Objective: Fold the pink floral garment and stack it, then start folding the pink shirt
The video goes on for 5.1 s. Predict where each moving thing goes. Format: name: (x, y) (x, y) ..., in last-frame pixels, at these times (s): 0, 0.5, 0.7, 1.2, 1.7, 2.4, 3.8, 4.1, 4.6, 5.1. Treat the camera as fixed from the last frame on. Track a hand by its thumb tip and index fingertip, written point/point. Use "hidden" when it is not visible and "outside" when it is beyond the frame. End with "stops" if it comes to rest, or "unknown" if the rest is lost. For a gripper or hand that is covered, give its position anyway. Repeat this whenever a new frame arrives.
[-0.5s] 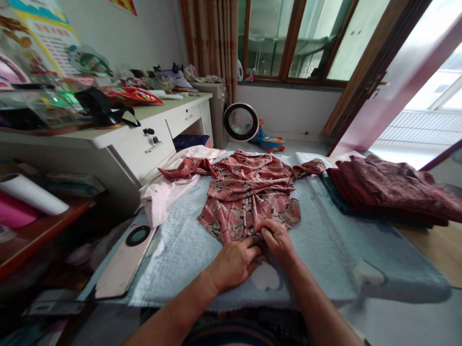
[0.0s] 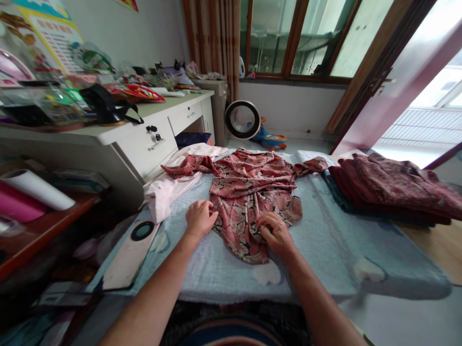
left hand: (214, 211)/(212, 208) (194, 214)/(197, 214) (183, 224)/(189, 224) (238, 244)/(243, 242) (247, 247)/(256, 235) (254, 260)/(258, 259) (218, 208)/(216, 198) (214, 202)/(212, 200) (200, 208)/(201, 204) (188, 216)/(192, 213)
right hand: (263, 227)/(258, 230) (265, 224)/(261, 225) (268, 226)/(265, 229) (267, 239)/(261, 240) (274, 231)/(269, 230) (301, 204)/(300, 198) (264, 226)/(258, 217) (256, 227)/(252, 218) (252, 232)/(249, 219) (251, 233)/(250, 219)

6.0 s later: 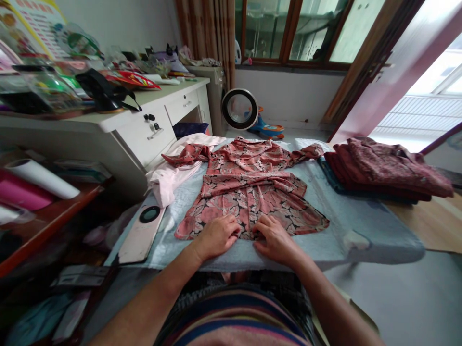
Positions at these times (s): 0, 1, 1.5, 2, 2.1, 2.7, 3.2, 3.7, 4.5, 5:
left hand: (235, 237)/(237, 236) (234, 232)/(235, 233) (188, 230)/(202, 226) (179, 231)/(191, 228) (177, 230)/(188, 231) (244, 239)/(250, 238) (254, 247)/(254, 246) (255, 243)/(253, 246) (224, 185)/(226, 180) (197, 216)/(207, 213)
right hand: (258, 240)/(253, 235) (254, 234)/(251, 233) (256, 237)/(247, 236) (256, 239)/(246, 239) (256, 240)/(246, 238) (304, 217)/(298, 210) (324, 225)/(318, 226) (315, 208)/(313, 211) (312, 197)/(306, 197) (325, 229)/(315, 227)

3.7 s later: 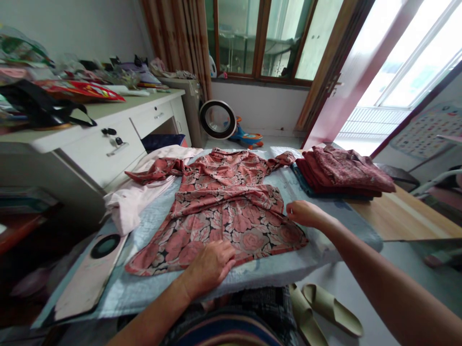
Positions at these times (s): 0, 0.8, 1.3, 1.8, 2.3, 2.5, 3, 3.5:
left hand: (233, 262)/(231, 265) (199, 200)/(202, 194) (166, 240)/(179, 235) (158, 269)/(160, 266) (178, 201)/(172, 207) (172, 202)/(171, 208) (174, 200)/(168, 207) (171, 203)/(167, 207)
right hand: (290, 215)/(289, 218) (287, 205)/(281, 205) (300, 235)/(292, 234) (299, 232)/(292, 234) (273, 197)/(271, 203) (270, 198)/(270, 202) (271, 198)/(270, 198) (279, 200)/(277, 199)

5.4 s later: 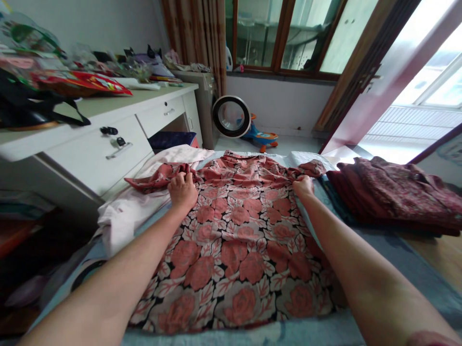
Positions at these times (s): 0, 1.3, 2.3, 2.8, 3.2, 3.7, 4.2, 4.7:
pink floral garment: (240, 219) (235, 222) (232, 227) (234, 232) (235, 231) stops
left hand: (193, 184)/(192, 176) (254, 239)/(253, 221) (197, 273)/(198, 271) (230, 319)/(236, 304) (232, 322)/(233, 324) (230, 329)/(230, 329) (163, 278)/(159, 262) (154, 279)/(148, 282)
right hand: (295, 184)/(294, 180) (299, 229)/(299, 219) (323, 272)/(319, 252) (340, 286)/(329, 264) (352, 292)/(341, 271) (283, 268)/(281, 250) (280, 268)/(280, 252) (283, 276)/(279, 262)

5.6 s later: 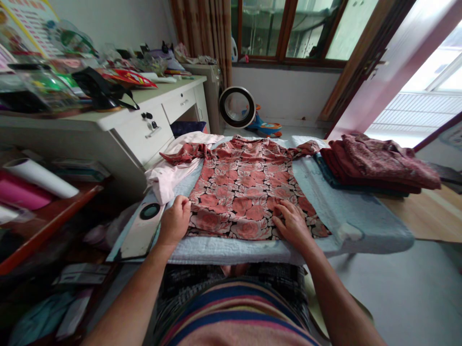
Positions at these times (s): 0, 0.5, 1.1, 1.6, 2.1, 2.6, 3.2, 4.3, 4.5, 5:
left hand: (188, 202)/(189, 204) (181, 214)/(186, 211) (183, 210)/(186, 210) (243, 223)/(247, 214) (225, 211)/(223, 200) (260, 220)/(261, 208) (247, 196)/(247, 185) (265, 224)/(267, 207) (266, 224)/(266, 206) (264, 220)/(261, 204)
right hand: (275, 216)/(274, 207) (273, 216)/(272, 207) (274, 217)/(273, 207) (267, 219)/(264, 209) (266, 219)/(264, 208) (266, 219)/(264, 208) (267, 219)/(264, 208) (279, 213)/(281, 202) (288, 211)/(290, 201) (285, 213)/(283, 205)

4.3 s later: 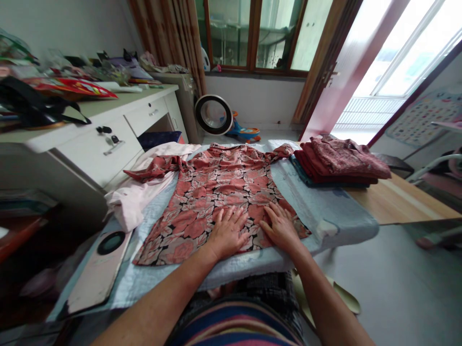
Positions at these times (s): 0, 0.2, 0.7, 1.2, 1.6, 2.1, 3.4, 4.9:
left hand: (248, 234)/(249, 215) (249, 234)/(248, 215) (247, 230)/(243, 213) (258, 222)/(257, 208) (230, 209)/(227, 195) (217, 202)/(214, 191) (208, 198)/(198, 189) (217, 178)/(219, 179)

